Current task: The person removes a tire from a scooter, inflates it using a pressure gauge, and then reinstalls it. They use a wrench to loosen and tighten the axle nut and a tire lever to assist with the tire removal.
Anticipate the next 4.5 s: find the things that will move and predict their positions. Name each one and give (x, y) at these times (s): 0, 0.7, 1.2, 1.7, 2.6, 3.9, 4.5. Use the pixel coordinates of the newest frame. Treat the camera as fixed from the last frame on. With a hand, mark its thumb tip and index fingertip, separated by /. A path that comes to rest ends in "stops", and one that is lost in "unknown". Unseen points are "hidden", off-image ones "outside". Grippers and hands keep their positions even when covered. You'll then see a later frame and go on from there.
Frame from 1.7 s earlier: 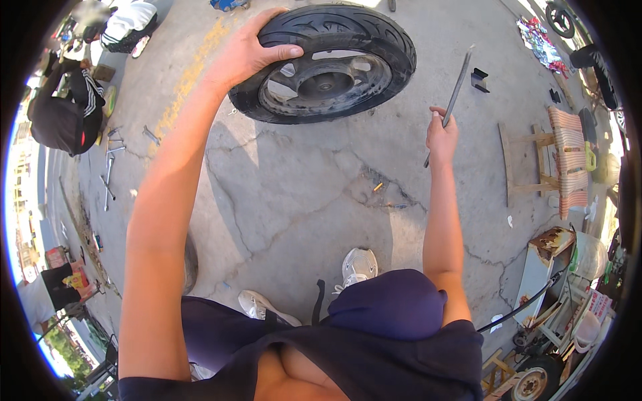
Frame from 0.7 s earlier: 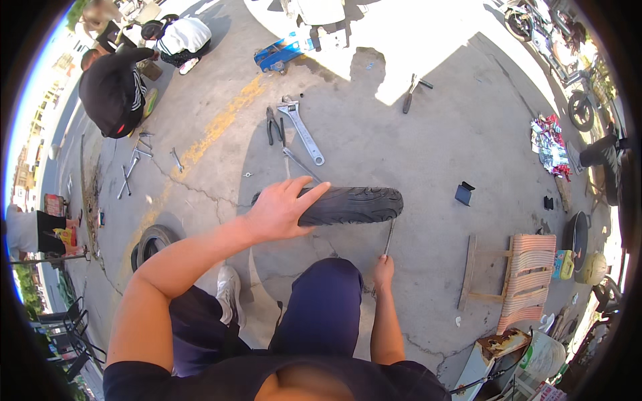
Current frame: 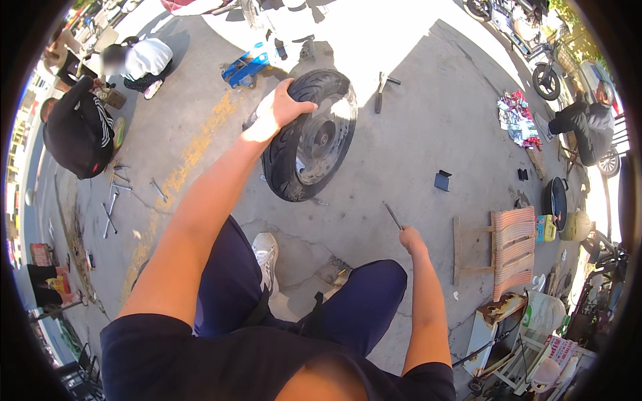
scooter wheel with black tire: (311, 135) (320, 118) (316, 121) (309, 99) (305, 100) (297, 82) (284, 88)
long steel tire lever: (396, 221) (432, 145) (439, 111) (381, 104) (346, 112) (356, 124) (356, 124)
round drum brake plate: hidden hidden hidden hidden (321, 32) (315, 43) (316, 58)
left hand: (313, 111)/(291, 84) (346, 103)/(331, 75) (342, 111)/(336, 80) (305, 97)/(295, 70) (309, 85)/(272, 78) (292, 66)/(269, 74) (268, 72)/(255, 77)
right hand: (400, 235)/(399, 234) (412, 140)/(413, 149) (418, 111)/(417, 117) (377, 106)/(377, 109) (354, 111)/(354, 109) (309, 67)/(313, 69) (310, 66)/(309, 76)

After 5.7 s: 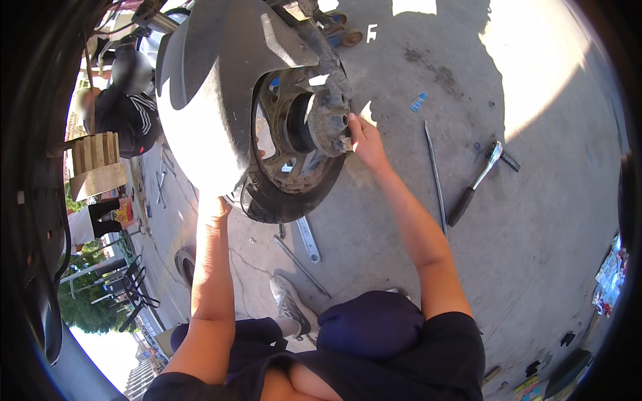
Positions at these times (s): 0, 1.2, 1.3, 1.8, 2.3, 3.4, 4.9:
scooter wheel with black tire: (293, 138) (297, 150) (299, 149) (301, 147) (293, 152) stops
round drum brake plate: (327, 122) (325, 131) (325, 129) (323, 128) (324, 83) hidden hidden
small metal axle spacer: hidden hidden hidden hidden hidden (315, 129) (327, 107)
left hand: (227, 171)/(218, 150) (233, 204)/(231, 165) (238, 198)/(234, 159) (256, 167)/(241, 139) (249, 152)/(262, 154) (318, 145)/(319, 136) (324, 111)/(326, 104)
right hand: (351, 115)/(342, 127) (346, 121)/(332, 134) (347, 120)/(334, 131) (337, 116)/(333, 125) (355, 122)/(366, 118) (426, 170)/(427, 152) (429, 212)/(436, 204)

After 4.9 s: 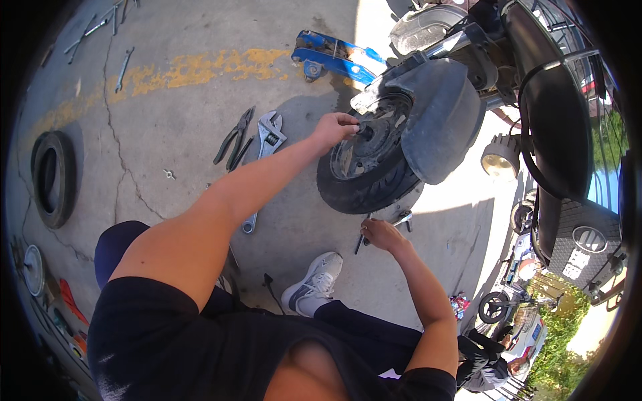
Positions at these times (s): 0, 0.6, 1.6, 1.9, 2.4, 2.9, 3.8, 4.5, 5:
scooter wheel with black tire: (371, 153) (363, 168) (360, 151) (361, 154) (364, 153) (368, 151) (367, 157) (364, 146) (372, 150)
round drum brake plate: hidden hidden (364, 135) (369, 134) (375, 132) (377, 126) hidden hidden hidden
left hand: (357, 129)/(357, 124) (349, 124)/(348, 119) (326, 113)/(330, 108) (329, 111)/(333, 106) (330, 105)/(335, 101) (336, 105)/(341, 101) (353, 112)/(356, 106) (246, 117)/(244, 126) (237, 184)/(232, 183)
right hand: (363, 230)/(365, 228) (376, 148)/(366, 140) (366, 139)/(358, 131) (370, 138)/(355, 135) (377, 132)/(355, 136) (384, 124)/(364, 124) (390, 132)/(377, 120) (409, 138)/(399, 125) (410, 139)/(400, 126)

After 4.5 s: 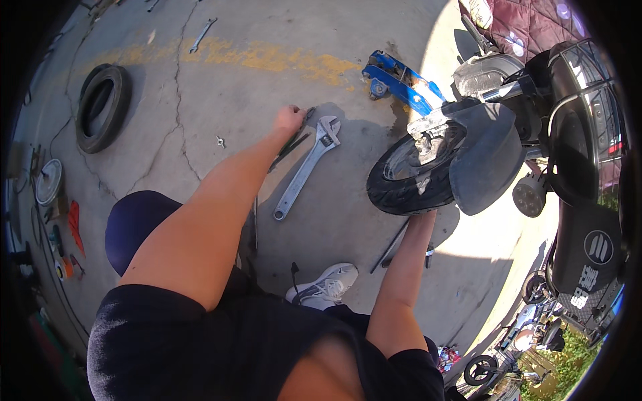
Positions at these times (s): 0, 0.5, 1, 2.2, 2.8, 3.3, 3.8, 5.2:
long dark axle bolt: (290, 149) (297, 154) (376, 115) hidden (404, 118) (376, 98) hidden hidden
left hand: (311, 115)/(307, 124) (284, 174)/(279, 172) (344, 123)/(348, 127) (421, 108)/(413, 108) (398, 99)/(399, 104) (377, 81)/(379, 85) (379, 93)/(377, 96) (380, 88)/(382, 90)
right hand: (453, 177)/(447, 163) (454, 178)/(448, 164) (455, 180)/(448, 166) (451, 182)/(442, 168) (451, 178)/(442, 164) (430, 159)/(413, 156) stops

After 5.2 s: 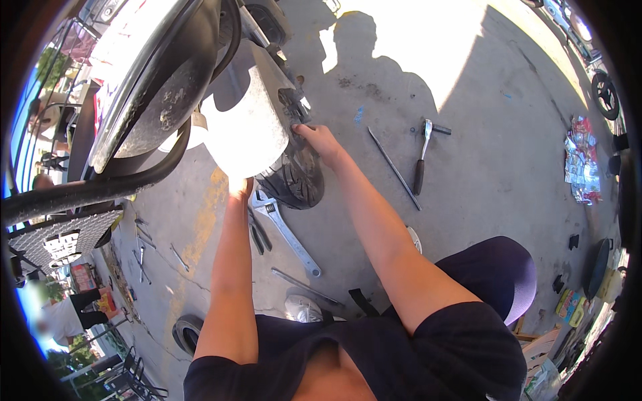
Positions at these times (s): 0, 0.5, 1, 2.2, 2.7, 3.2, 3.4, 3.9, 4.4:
scooter wheel with black tire: (294, 160) (299, 159) (305, 163) (309, 135) (297, 150) (290, 155) stops
ratchet wrench with black handle: (422, 157) (422, 157) (422, 157) (422, 157) (422, 157) (422, 157) (422, 157) (427, 154) (437, 157)
left hand: (233, 153)/(241, 145) (236, 151)/(250, 151) (235, 157)/(253, 162) (271, 274)/(268, 280) (259, 270)/(259, 274) (264, 271)/(263, 273) (261, 277)/(259, 280) (255, 236)/(253, 244) (259, 203)/(261, 203)
right hand: (296, 126)/(294, 137) (298, 123)/(295, 132) (313, 119)/(310, 129) (348, 93)/(343, 98) (326, 105)/(324, 109) (339, 120)/(346, 128) (385, 130)/(395, 136) (420, 153)/(426, 153) (435, 166)/(439, 164)

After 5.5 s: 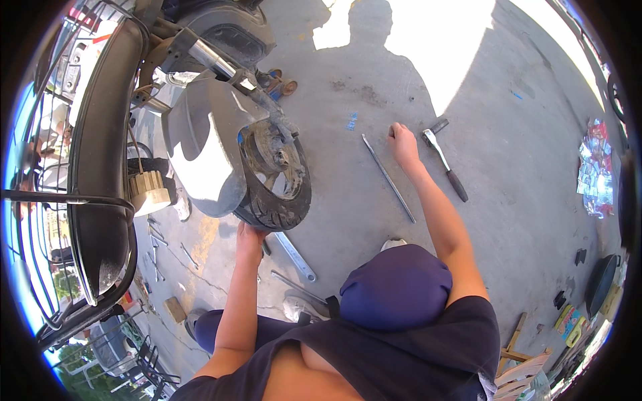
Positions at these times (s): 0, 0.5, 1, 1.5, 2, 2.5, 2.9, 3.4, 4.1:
small metal washer: (392, 131) (296, 135) (294, 135) hidden hidden hidden hidden hidden hidden
small metal axle nut: (411, 98) (411, 98) (411, 98) (371, 107) (320, 121) (295, 136) (293, 135) (288, 134) (305, 139)
left hand: (246, 212)/(257, 207) (243, 214)/(261, 209) (244, 211)/(263, 208) (243, 213)/(257, 207) (247, 216)/(259, 211) (248, 211)/(265, 207) (247, 211)/(264, 208) (245, 201)/(253, 197) (263, 143)/(273, 139)
right hand: (390, 136)/(393, 134) (299, 135)/(301, 134) (295, 139)/(297, 132) (397, 92)/(398, 85) (325, 125)/(318, 119) (306, 136)/(304, 128) (298, 127)/(309, 131) (295, 119)/(307, 131) (322, 120)/(323, 124)

